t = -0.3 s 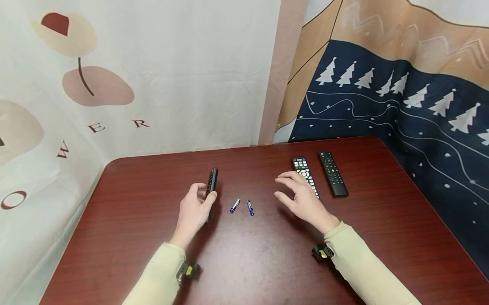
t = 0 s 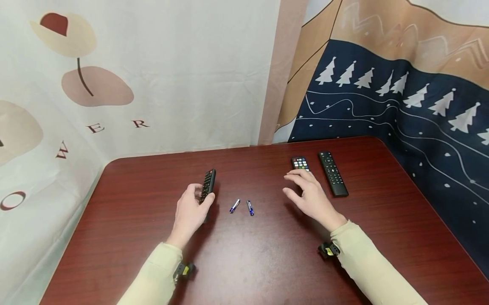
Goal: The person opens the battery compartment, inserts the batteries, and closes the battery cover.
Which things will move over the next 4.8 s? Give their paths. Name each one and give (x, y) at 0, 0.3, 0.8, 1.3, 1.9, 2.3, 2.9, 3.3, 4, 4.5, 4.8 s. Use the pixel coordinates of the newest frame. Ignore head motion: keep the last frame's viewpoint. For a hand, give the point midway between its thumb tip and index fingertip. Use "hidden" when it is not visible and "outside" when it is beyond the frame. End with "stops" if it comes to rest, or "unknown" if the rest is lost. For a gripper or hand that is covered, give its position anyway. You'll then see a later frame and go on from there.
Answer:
black remote with small grey buttons: (207, 195) (204, 195) (201, 196) (196, 197) (193, 198) (192, 197) (184, 199) stops
long black remote with dark buttons: (333, 174) (333, 174) (333, 174) (333, 174) (333, 174) (333, 174) (332, 170) (331, 170) (329, 171) (324, 173) (318, 173)
left hand: (200, 190) (198, 191) (195, 193) (189, 193) (185, 193) (184, 193) (185, 195) (185, 194) (193, 191) (201, 190) (205, 191)
right hand: (278, 184) (287, 181) (301, 177) (313, 175) (324, 171) (327, 171) (328, 173) (328, 174) (325, 173) (320, 173) (314, 172)

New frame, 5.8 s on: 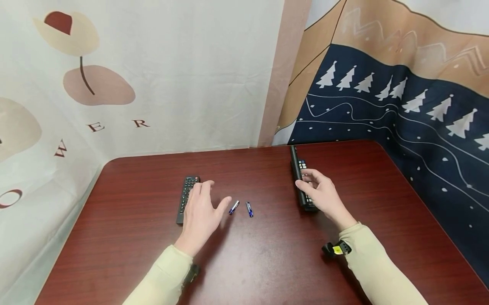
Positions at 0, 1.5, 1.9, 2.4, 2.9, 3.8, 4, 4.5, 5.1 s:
long black remote with dark buttons: (298, 175) (275, 178) (270, 180) (267, 181) (265, 181) (278, 189) (280, 191) stops
black battery cover: hidden hidden hidden (265, 202) (264, 203) (274, 208) (277, 210) (279, 213) (280, 216)
left hand: (214, 192) (236, 196) (246, 201) (258, 203) (260, 203) (266, 208) (269, 211) (272, 214) (274, 218)
right hand: (292, 177) (271, 179) (265, 180) (262, 179) (258, 181) (270, 172) (273, 170) stops

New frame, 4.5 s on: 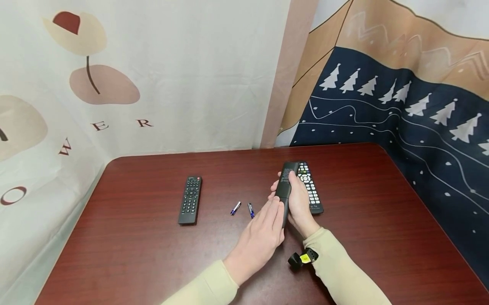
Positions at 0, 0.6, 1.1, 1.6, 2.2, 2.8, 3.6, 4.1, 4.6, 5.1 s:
long black remote with dark buttons: (283, 194) (284, 195) (283, 196) (280, 196) (275, 200) stops
black battery cover: (281, 214) (282, 217) (282, 219) (280, 222) (276, 226) (275, 226) (271, 224) (262, 222) (252, 220) (244, 219)
left hand: (274, 215) (276, 219) (277, 221) (276, 225) (272, 226) (271, 227) (269, 225) (261, 223) (249, 221) (242, 219)
right hand: (279, 172) (279, 173) (277, 173) (272, 174) (266, 177) (264, 178) (265, 179) stops

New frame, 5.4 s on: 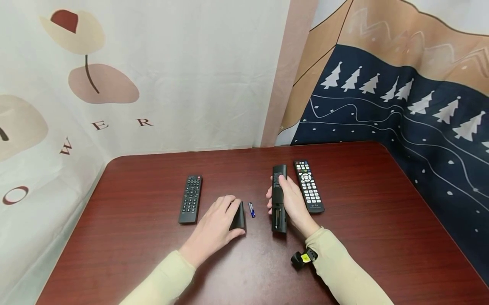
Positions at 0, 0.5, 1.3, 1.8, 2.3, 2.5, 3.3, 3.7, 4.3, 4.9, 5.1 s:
black battery cover: (238, 217) (232, 216) (228, 215) (227, 214) (226, 214) (226, 214) hidden hidden hidden hidden hidden
left hand: (236, 218) (229, 217) (224, 217) (223, 219) (223, 219) (223, 219) (233, 212) stops

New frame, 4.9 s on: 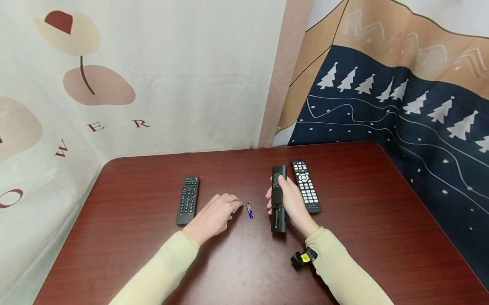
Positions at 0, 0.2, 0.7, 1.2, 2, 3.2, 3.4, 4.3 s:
blue and silver battery: (235, 211) (235, 212) (237, 212) (237, 212) (246, 210) (263, 213) (265, 214) (272, 219)
left hand: (230, 210) (231, 212) (232, 215) (230, 216) (240, 213) (258, 214) (261, 214) (268, 220)

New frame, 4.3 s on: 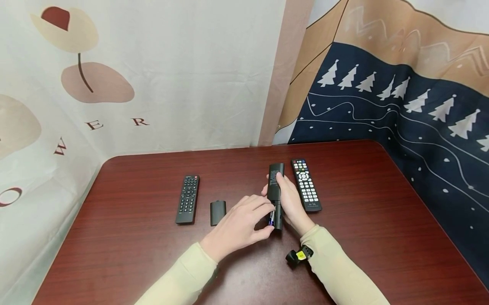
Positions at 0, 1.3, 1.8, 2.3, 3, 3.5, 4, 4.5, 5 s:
left hand: (267, 219) (270, 222) (269, 220) (269, 218) (267, 219) (267, 219) (259, 214) (250, 210) (247, 210)

